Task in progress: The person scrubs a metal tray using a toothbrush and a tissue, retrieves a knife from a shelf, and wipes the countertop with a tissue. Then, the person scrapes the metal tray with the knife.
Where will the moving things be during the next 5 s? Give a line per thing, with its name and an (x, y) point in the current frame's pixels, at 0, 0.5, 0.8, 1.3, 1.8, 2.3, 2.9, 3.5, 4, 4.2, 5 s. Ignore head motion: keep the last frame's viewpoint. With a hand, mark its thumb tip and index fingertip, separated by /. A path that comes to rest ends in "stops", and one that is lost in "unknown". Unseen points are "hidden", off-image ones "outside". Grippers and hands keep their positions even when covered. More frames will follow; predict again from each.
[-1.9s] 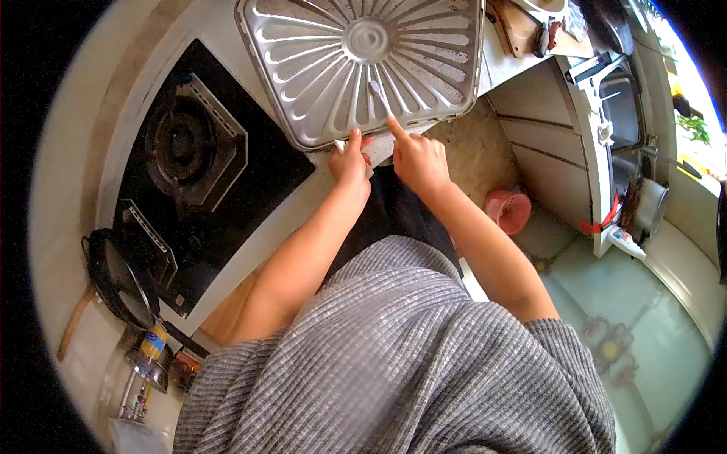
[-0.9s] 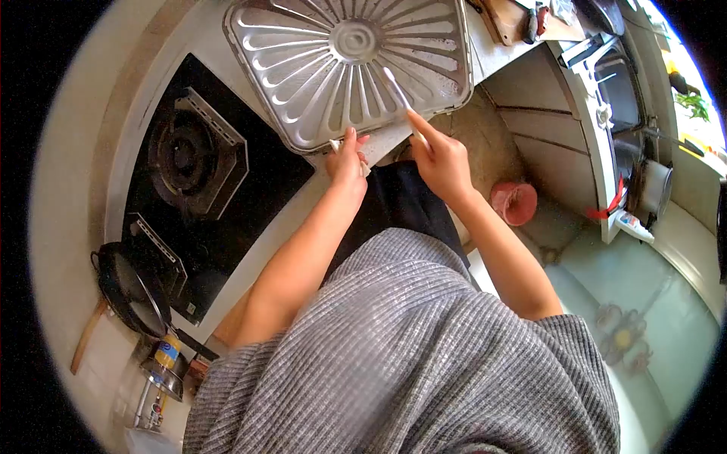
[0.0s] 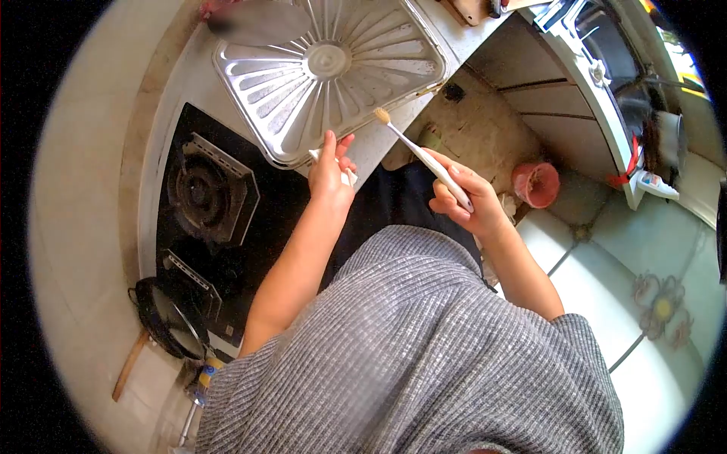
square ribbed metal tray: (326, 61) (323, 64) (306, 80) (306, 80) (306, 80) (306, 80) (306, 80) (306, 80) (301, 82) (295, 79) (294, 86)
white toothbrush: (424, 157) (468, 122) (390, 114) (345, 139) (340, 149) (343, 149) (389, 97) (394, 95) (371, 98) (365, 89) (358, 93)
stained crumpled white tissue: (343, 173) (336, 169) (339, 168) (339, 188) (330, 190) (342, 187) (297, 197) (300, 198) (265, 215) (268, 202) (300, 162)
left hand: (328, 131)/(334, 137) (318, 126)/(330, 134) (330, 152)/(336, 144) (323, 188)/(321, 177) (355, 190)/(314, 187) (338, 206)/(339, 200) (300, 209)/(301, 215) (315, 204)/(302, 202) (279, 214)/(272, 213) (280, 202)/(271, 201) (309, 171)/(305, 164)
right hand: (455, 164)/(422, 151) (471, 150)/(448, 135) (391, 141)/(392, 150) (346, 177)/(359, 183) (343, 186)/(349, 189) (350, 177)/(358, 178) (388, 121)/(390, 124) (375, 100)/(380, 90) (358, 102)/(361, 110) (353, 89)/(355, 96) (347, 94)/(350, 102)

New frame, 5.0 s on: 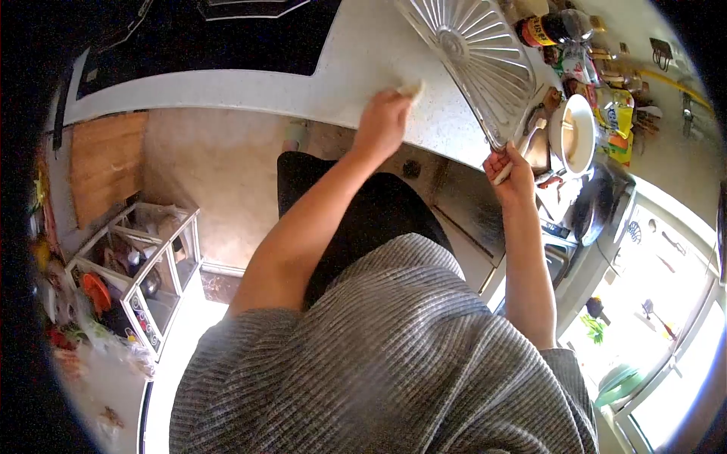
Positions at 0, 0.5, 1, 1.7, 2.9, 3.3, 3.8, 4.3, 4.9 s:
square ribbed metal tray: (453, 45) (448, 42) (445, 42) (445, 41) (447, 41) (447, 44) (455, 45) (463, 51) (480, 66)
white toothbrush: (516, 155) (514, 153) (510, 152) (506, 148) (501, 144) (503, 144) (516, 141) (514, 139) (513, 148)
stained crumpled white tissue: (411, 91) (383, 49) (427, 111) (383, 73) (423, 102) (401, 91) (370, 76) (433, 105) hidden
left hand: (403, 106)/(408, 97) (369, 61)/(382, 53) (409, 116)/(415, 109) (369, 78)/(378, 65) (419, 119)/(423, 110) (365, 40)/(369, 33) (355, 90)/(369, 76) (423, 123)/(432, 111) (412, 120)/(422, 117)
right hand: (511, 142)/(502, 145) (506, 141)/(498, 146) (503, 137)/(495, 143) (498, 136)/(488, 141) (492, 134)/(483, 139) (494, 134)/(486, 139) (508, 126)/(504, 136) (506, 124)/(499, 131) (507, 136)/(492, 140)

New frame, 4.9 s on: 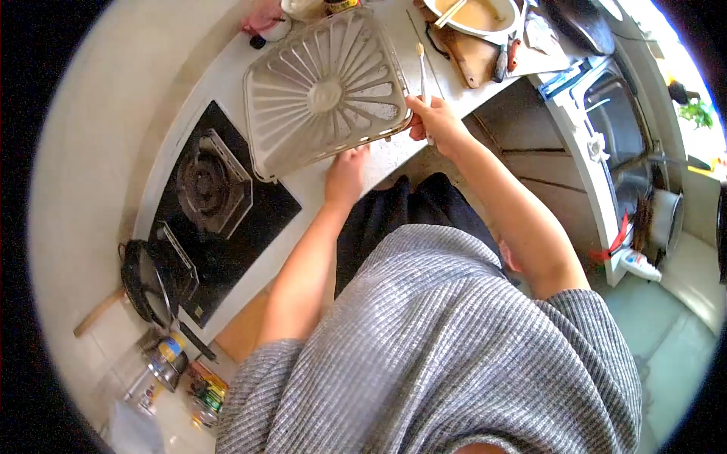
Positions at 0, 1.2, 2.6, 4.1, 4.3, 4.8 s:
square ribbed metal tray: (325, 94) (335, 84) (322, 54) (322, 54) (322, 54) hidden
white toothbrush: (426, 93) (452, 90) (482, 144) (449, 52) (422, 22) hidden
stained crumpled white tissue: hidden (389, 157) (438, 158) (452, 24) stops
left hand: (362, 162)/(366, 150) (375, 163)/(389, 156) (433, 157)/(447, 160) (460, 54)/(461, 56) (446, 34)/(438, 40) (522, 221)/(542, 187)
right hand: (407, 95)/(407, 111) (435, 86)/(429, 100) (466, 155)/(456, 146) (507, 127)/(530, 119) (524, 192)/(542, 192) (367, 333)/(370, 336)

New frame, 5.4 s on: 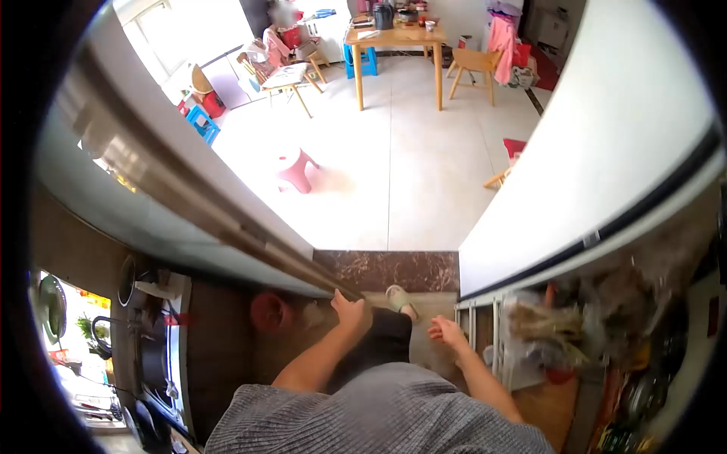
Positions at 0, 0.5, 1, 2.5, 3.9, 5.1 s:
left hand: (363, 301)/(337, 289) (357, 188)/(338, 187) (298, 239)/(299, 249) (189, 175)/(192, 182) (181, 182)/(186, 188) (258, 134)/(260, 144)
right hand: (439, 316)/(429, 323) (449, 200)/(448, 206) (382, 147)/(384, 147) (136, 129)/(133, 126) (96, 102)/(95, 104) (199, 109)/(197, 110)

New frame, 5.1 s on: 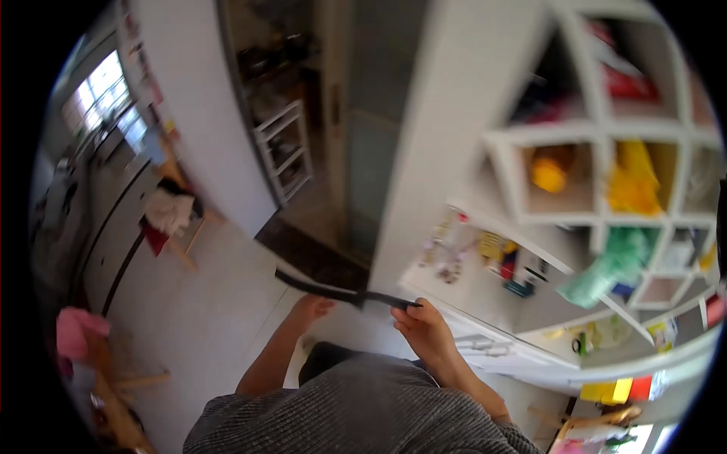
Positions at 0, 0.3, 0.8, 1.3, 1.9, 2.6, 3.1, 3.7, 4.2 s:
square ribbed metal tray: hidden hidden hidden (455, 80) (455, 80) (455, 80) (461, 80) (464, 76) (520, 118)
slim black knife: (350, 297) (248, 228) (239, 154) (296, 98) (376, 119) (445, 104) (468, 92) (473, 93) (517, 149)
left hand: (325, 294)/(331, 291) (189, 233)/(221, 222) (221, 133)/(236, 130) (267, 103)/(273, 110) (363, 88)/(366, 92) (424, 73)/(425, 72) (441, 73)/(440, 76) (437, 66)/(439, 68) (498, 99)/(504, 101)
right hand: (413, 310)/(418, 309) (286, 243)/(288, 244) (262, 175)/(264, 170) (292, 104)/(290, 110) (375, 119)/(372, 118) (438, 101)/(436, 103) (461, 89)/(460, 93) (465, 90)/(466, 93) (509, 144)/(511, 148)

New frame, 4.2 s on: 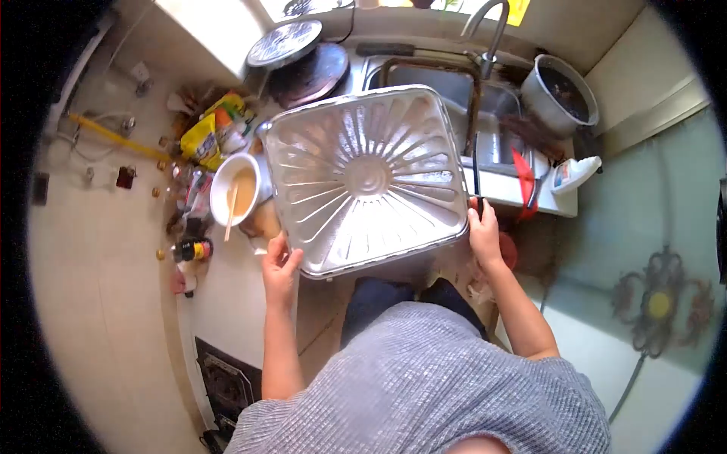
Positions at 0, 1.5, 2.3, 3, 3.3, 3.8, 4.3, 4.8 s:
square ribbed metal tray: (367, 178) (465, 110) (481, 108) (479, 112) (462, 105) (440, 125) (432, 125) (430, 128)
slim black knife: (477, 187) (547, 120) hidden hidden hidden (516, 129) (511, 126) (508, 134)
crumpled white tissue wad: hidden (368, 163) (388, 103) (561, 167) hidden hidden hidden hidden
left hand: (301, 252)/(291, 230) (374, 167)/(361, 148) (396, 121)/(387, 81) (566, 172)/(565, 151) (565, 191)/(561, 168) (403, 108)/(393, 95) (309, 135)/(302, 131) (316, 121)/(306, 118)
right hand: (472, 210)/(472, 203) (531, 137)/(529, 138) (514, 145)/(512, 149) (493, 151)/(496, 146) (493, 150)/(494, 154) (504, 145)/(501, 144) (495, 141)/(495, 140) (492, 146)/(491, 148)

